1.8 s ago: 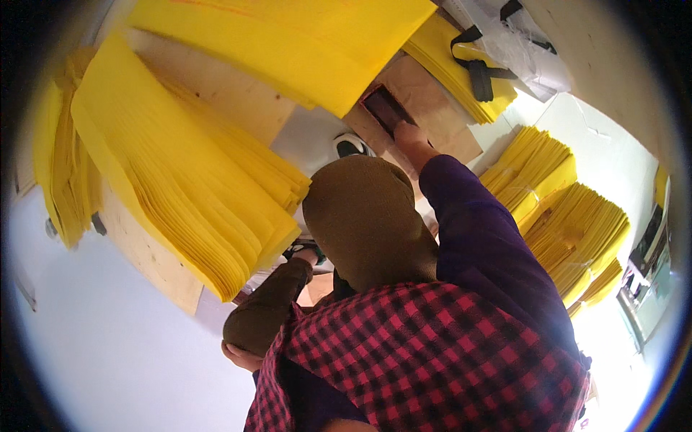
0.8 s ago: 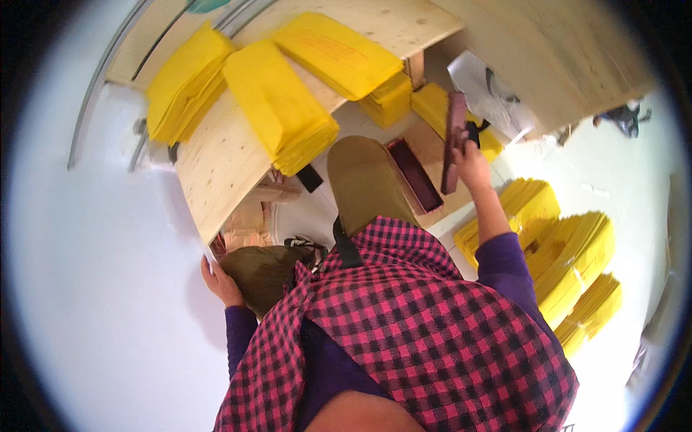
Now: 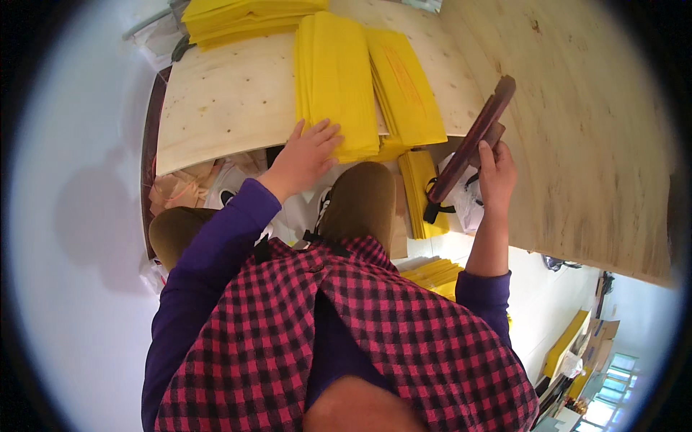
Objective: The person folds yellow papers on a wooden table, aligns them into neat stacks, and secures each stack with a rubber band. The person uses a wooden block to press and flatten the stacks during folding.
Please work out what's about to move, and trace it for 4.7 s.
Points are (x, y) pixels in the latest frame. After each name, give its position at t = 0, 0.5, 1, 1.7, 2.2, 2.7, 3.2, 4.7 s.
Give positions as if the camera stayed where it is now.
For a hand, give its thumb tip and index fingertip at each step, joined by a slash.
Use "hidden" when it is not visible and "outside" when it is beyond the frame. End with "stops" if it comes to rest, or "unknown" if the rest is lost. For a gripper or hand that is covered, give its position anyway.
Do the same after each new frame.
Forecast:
dark red wooden stamp block: (472, 140) (392, 74) (354, 75) (350, 89) (356, 81) (407, 85) (402, 91) (403, 97)
folded yellow paper: (342, 82) (342, 82) (342, 82) (342, 82) (342, 85) (347, 84) (259, 91) (204, 106)
left hand: (330, 160)/(341, 137) (329, 163)/(342, 139) (328, 170)/(342, 151) (323, 159)/(331, 146) (326, 88)/(315, 88) (326, 81)/(320, 81) (233, 98)/(235, 93) (333, 169)/(346, 141)
right hand: (483, 143)/(484, 148) (398, 59)/(409, 68) (353, 59)/(368, 63) (348, 74)/(360, 78) (358, 65)/(369, 71) (419, 76)/(424, 90) (414, 82)/(412, 92) (415, 85)/(418, 97)

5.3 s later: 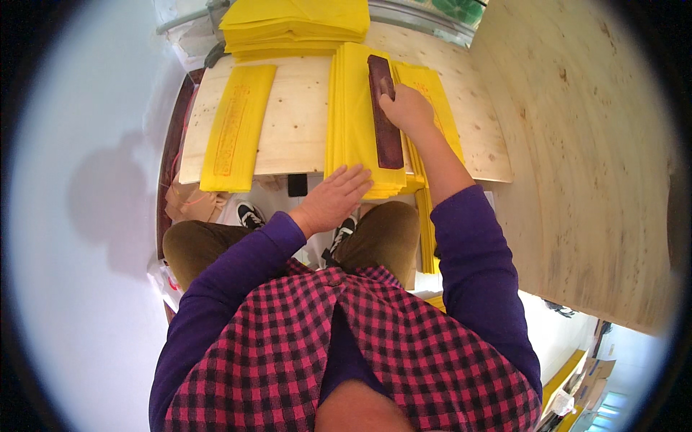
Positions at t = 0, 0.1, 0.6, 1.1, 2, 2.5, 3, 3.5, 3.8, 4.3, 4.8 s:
dark red wooden stamp block: (385, 111) (382, 110) (375, 119) (376, 118) (431, 115) (431, 133) (420, 137) (423, 141) (427, 139) (452, 150) (462, 172)
folded yellow paper: (370, 114) (370, 114) (370, 114) (364, 121) (373, 114) (291, 118) (243, 129) (238, 128) (240, 128) (237, 123) (237, 123)
left hand: (357, 205)/(371, 182) (355, 205)/(370, 183) (352, 206)/(367, 188) (349, 130)/(342, 121) (357, 115)/(351, 107) (269, 122)/(269, 108) (223, 135)/(226, 127) (219, 133)/(221, 126) (218, 138)/(219, 128) (242, 133)/(240, 123) (346, 160)/(340, 163)
right hand: (385, 96)/(396, 99) (381, 96)/(392, 99) (373, 106)/(384, 109) (376, 103)/(386, 107) (444, 105)/(447, 116) (443, 124)/(440, 134) (430, 130)/(429, 139) (436, 133)/(435, 144) (437, 129)/(439, 142) (465, 138)/(460, 149) (477, 166)/(470, 177)

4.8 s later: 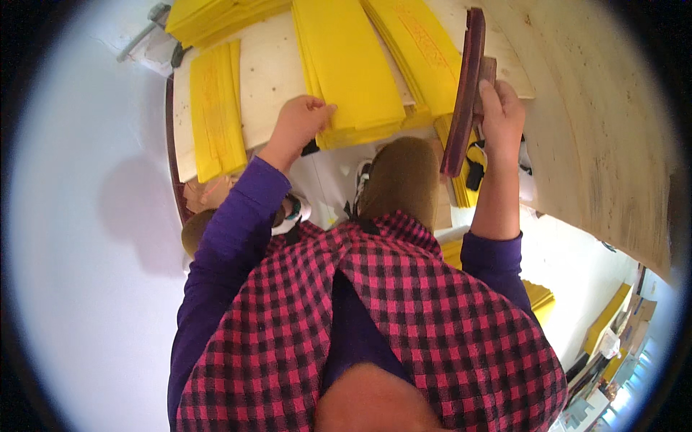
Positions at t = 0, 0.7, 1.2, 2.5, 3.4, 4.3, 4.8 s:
dark red wooden stamp block: (467, 92) (464, 88) (431, 68) (472, 90) (413, 186) (409, 157) hidden
folded yellow paper: (346, 63) (340, 66) (342, 69) (344, 72) (337, 87) (341, 77) (350, 71)
left hand: (332, 108)/(328, 113) (316, 119)/(322, 121) (329, 126)/(336, 132) (348, 114)/(334, 91) (293, 111)/(289, 95) (317, 102)/(310, 96) (328, 93)/(335, 85)
right hand: (483, 82)/(479, 96) (479, 80)/(477, 93) (440, 53)/(443, 65) (486, 76)/(484, 88) (412, 192)/(417, 192) (432, 166)/(432, 169) (433, 116)/(415, 124)

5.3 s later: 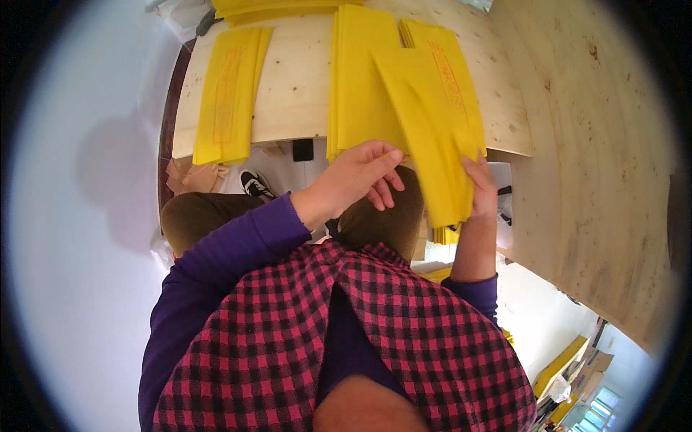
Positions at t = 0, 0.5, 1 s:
folded yellow paper: (430, 132) (531, 184) (526, 119)
left hand: (394, 154)/(400, 161) (360, 141)/(362, 115) (352, 168)/(361, 148)
right hand: (466, 158)/(458, 134) (552, 217)/(548, 181) (550, 132)/(552, 99)

